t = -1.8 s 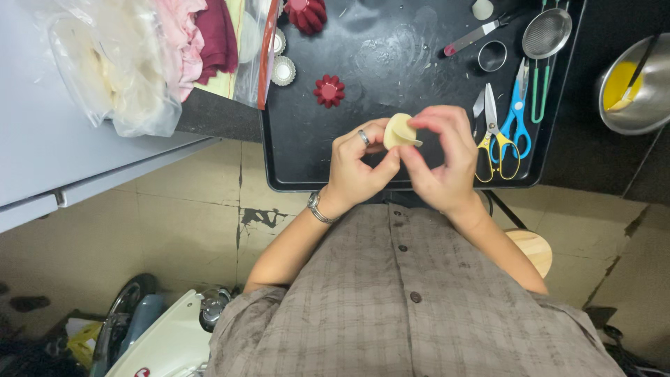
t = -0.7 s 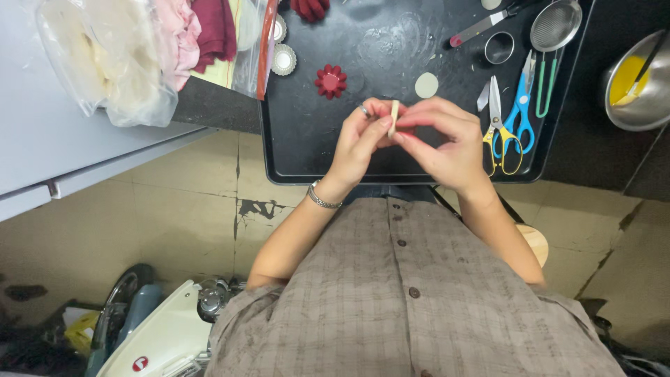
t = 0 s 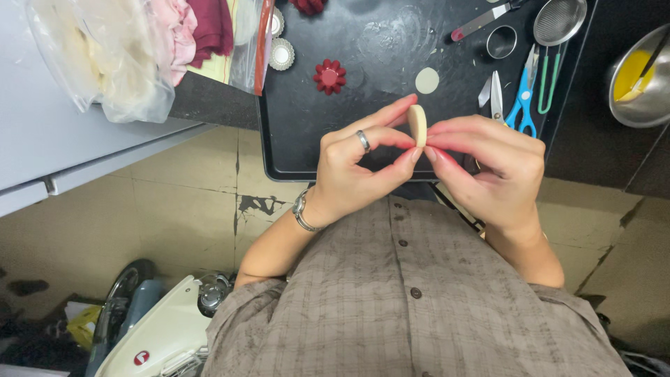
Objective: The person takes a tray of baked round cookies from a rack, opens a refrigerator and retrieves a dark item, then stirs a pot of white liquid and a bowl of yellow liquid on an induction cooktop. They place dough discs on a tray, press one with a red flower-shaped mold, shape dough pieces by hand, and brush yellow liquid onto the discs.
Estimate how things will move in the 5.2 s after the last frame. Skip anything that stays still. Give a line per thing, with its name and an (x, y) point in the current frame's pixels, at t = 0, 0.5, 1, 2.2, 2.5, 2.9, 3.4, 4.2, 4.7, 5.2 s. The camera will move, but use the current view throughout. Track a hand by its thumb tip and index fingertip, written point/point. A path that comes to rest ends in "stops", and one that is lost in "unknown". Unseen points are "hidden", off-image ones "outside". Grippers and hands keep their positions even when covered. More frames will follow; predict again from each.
stack of pale dough discs: (418, 126) (421, 122) (419, 128) (353, 113) (387, 114) (406, 120) (410, 126) (402, 128) (370, 108) (363, 92)
thin pale dough disc: hidden hidden (429, 143) (369, 68) stops
thin pale dough disc: hidden hidden hidden hidden hidden hidden hidden (393, 134) (413, 75) (401, 53)
left hand: (414, 153)/(409, 142) (418, 151)/(416, 136) (413, 152)/(413, 142) (349, 116)/(347, 118) (382, 135)/(380, 128) (401, 148)/(402, 135) (405, 154)/(404, 143) (407, 157)/(391, 141) (367, 112)/(356, 112) (356, 101)/(357, 88)
right hand: (430, 145)/(433, 134) (431, 144)/(436, 133) (434, 150)/(443, 128) (384, 57)/(393, 49) (399, 136)/(399, 124) (416, 142)/(420, 130) (422, 146)/(425, 132) (406, 144)/(414, 128) (422, 74)/(423, 72) (400, 76)/(408, 65)

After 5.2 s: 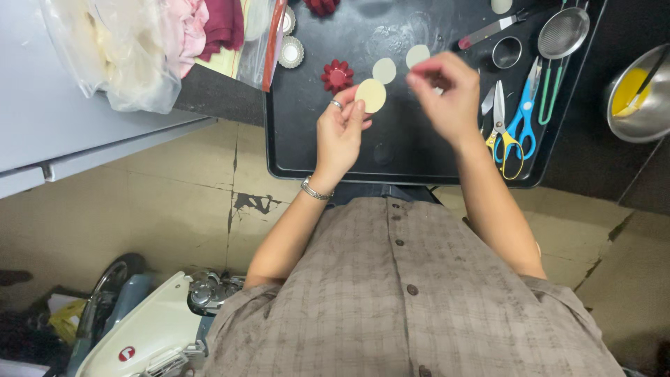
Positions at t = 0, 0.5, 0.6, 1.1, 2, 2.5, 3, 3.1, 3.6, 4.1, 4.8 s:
stack of pale dough discs: (370, 95) (418, 119) (420, 122) (425, 128) (422, 132) (425, 133) (422, 137) (422, 137) (421, 136) (421, 137) (419, 132)
left hand: (362, 104)/(364, 91) (410, 144)/(408, 131) (414, 149)/(412, 140) (415, 156)/(415, 145) (419, 151)/(410, 139) (422, 156)/(419, 145) (423, 161)/(421, 148) (422, 160)/(420, 147) (419, 161)/(418, 151) (423, 161)/(422, 150) (417, 156)/(417, 145)
right hand: (408, 82)/(415, 71) (420, 144)/(427, 129) (423, 147)/(430, 133) (430, 150)/(433, 140) (426, 152)/(434, 136) (430, 152)/(436, 140) (434, 158)/(437, 145) (434, 158)/(437, 144) (432, 158)/(435, 145) (433, 160)/(436, 146) (427, 160)/(437, 136)

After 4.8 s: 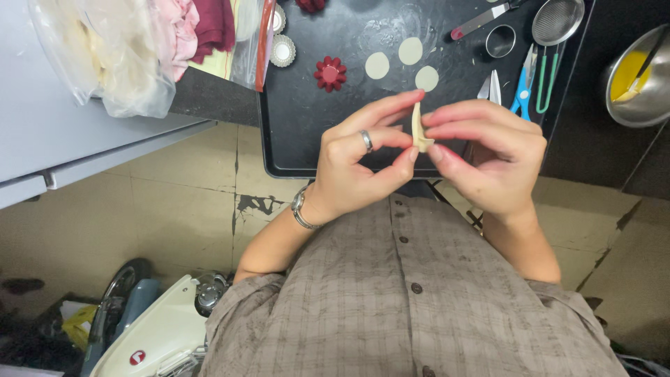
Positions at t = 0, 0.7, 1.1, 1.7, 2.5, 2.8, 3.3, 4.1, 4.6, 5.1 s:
stack of pale dough discs: (417, 126) (399, 128) (362, 119) (404, 122) (410, 136) (411, 133) (416, 131) (379, 107) (429, 120) (431, 131)
thin pale dough disc: (424, 141) (417, 107) (397, 98) stops
thin pale dough disc: hidden hidden hidden hidden hidden hidden (421, 139) (415, 118) stops
left hand: (415, 150)/(415, 140) (382, 141)/(376, 145) (355, 125)/(356, 127) (404, 149)/(399, 141) (409, 161)/(402, 157) (408, 161)/(399, 155) (413, 150)/(412, 141) (373, 109)/(377, 96) (421, 147)/(425, 132) (424, 157)/(429, 145)
right hand: (427, 154)/(435, 129) (437, 95)/(432, 95) (403, 93)/(413, 82) (419, 144)/(420, 134) (426, 159)/(428, 148) (425, 156)/(429, 147) (417, 133)/(423, 125) (430, 96)/(441, 91) (432, 140)/(439, 127) (435, 149)/(442, 139)

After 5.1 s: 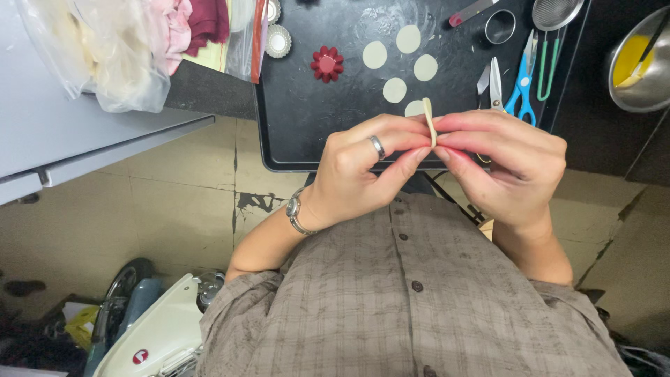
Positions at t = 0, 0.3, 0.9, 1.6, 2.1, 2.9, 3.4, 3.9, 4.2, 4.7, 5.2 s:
stack of pale dough discs: (430, 123) (424, 123) (425, 125) (424, 124) (424, 126) (376, 134) (344, 116) (379, 116) (392, 121) (398, 129) (397, 132)
thin pale dough disc: hidden hidden hidden hidden (431, 144) (381, 134) (358, 90) stops
left hand: (424, 150)/(428, 137) (420, 149)/(422, 140) (425, 155)/(423, 144) (422, 154)/(424, 142) (420, 151)/(419, 138) (372, 142)/(373, 139) (339, 129)/(342, 125) (380, 137)/(383, 127) (395, 144)/(394, 134) (404, 152)/(401, 142) (403, 157)/(401, 148)
right hand: (435, 142)/(442, 130) (433, 143)/(438, 131) (433, 148)/(440, 135) (432, 153)/(438, 135) (433, 149)/(445, 128) (385, 127)/(388, 125) (371, 79)/(382, 56) (397, 133)/(397, 122) (412, 138)/(411, 129) (419, 144)/(418, 134) (418, 148)/(418, 138)

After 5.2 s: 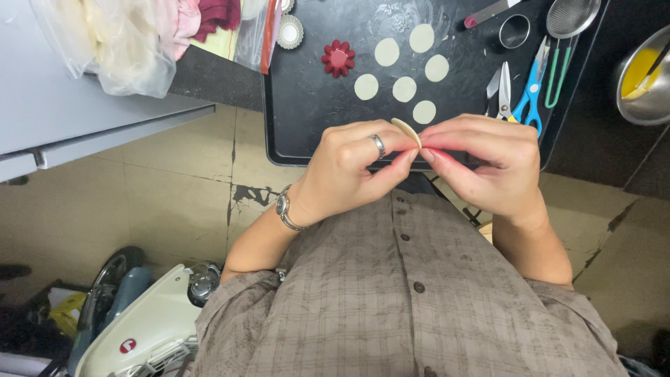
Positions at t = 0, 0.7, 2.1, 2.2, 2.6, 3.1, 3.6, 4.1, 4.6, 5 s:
stack of pale dough discs: (407, 131) (408, 136) (406, 132) (407, 129) (390, 137) (363, 135) (368, 120) (368, 112) stops
thin pale dough disc: hidden hidden hidden (411, 147) (396, 140) (406, 127) (396, 115) (400, 109) stops
steel bowl of yellow liquid: (650, 75) (650, 75) (650, 75) (650, 75) (650, 75) (650, 75) (650, 75) (658, 93) (651, 95) (623, 75)
left hand: (412, 156)/(411, 148) (413, 161)/(411, 153) (402, 162)/(404, 154) (399, 153)/(399, 144) (389, 143)/(386, 144) (368, 122)/(360, 125) (364, 114)/(361, 108) (392, 118)/(398, 102) (504, 127)/(504, 109) (446, 110)/(437, 112)
right hand: (427, 148)/(427, 139) (426, 153)/(428, 144) (413, 151)/(415, 143) (415, 138)/(417, 135) (404, 128)/(401, 130) (398, 119)/(400, 119) (398, 112)/(416, 93) (668, 105)/outside (620, 129)/(635, 123) (541, 116)/(562, 100)

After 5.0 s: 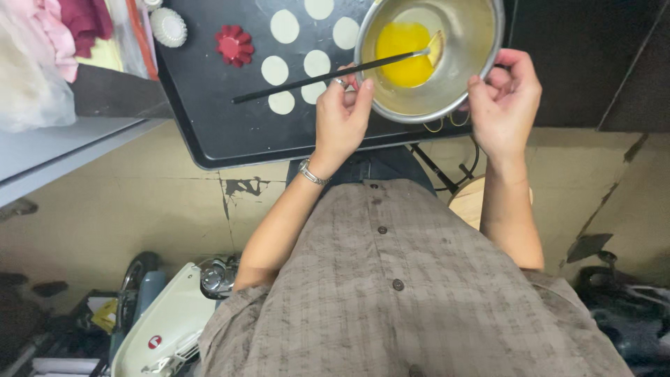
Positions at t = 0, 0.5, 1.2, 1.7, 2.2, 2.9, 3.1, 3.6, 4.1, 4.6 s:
steel bowl of yellow liquid: (429, 52) (299, 95) (181, 100) (179, 100) (167, 111) (145, 134) (141, 137) stops
long black-handled brush: (337, 74) (299, 105) outside (458, 13) (417, 42) (370, 87) (387, 77) (361, 108) (365, 140) (372, 136)
left hand: (370, 83)/(364, 87) (306, 114)/(301, 127) (226, 118)/(225, 132) (224, 121)/(223, 132) (215, 130)/(214, 140) (200, 144)/(201, 153) stops
right hand: (474, 72)/(495, 50) (317, 108)/(316, 98) outside outside (355, 29)/(357, 30) (324, 80)/(324, 78) (326, 77)/(327, 75) (325, 96)/(320, 92) (331, 134)/(324, 129) (326, 129)/(322, 126)

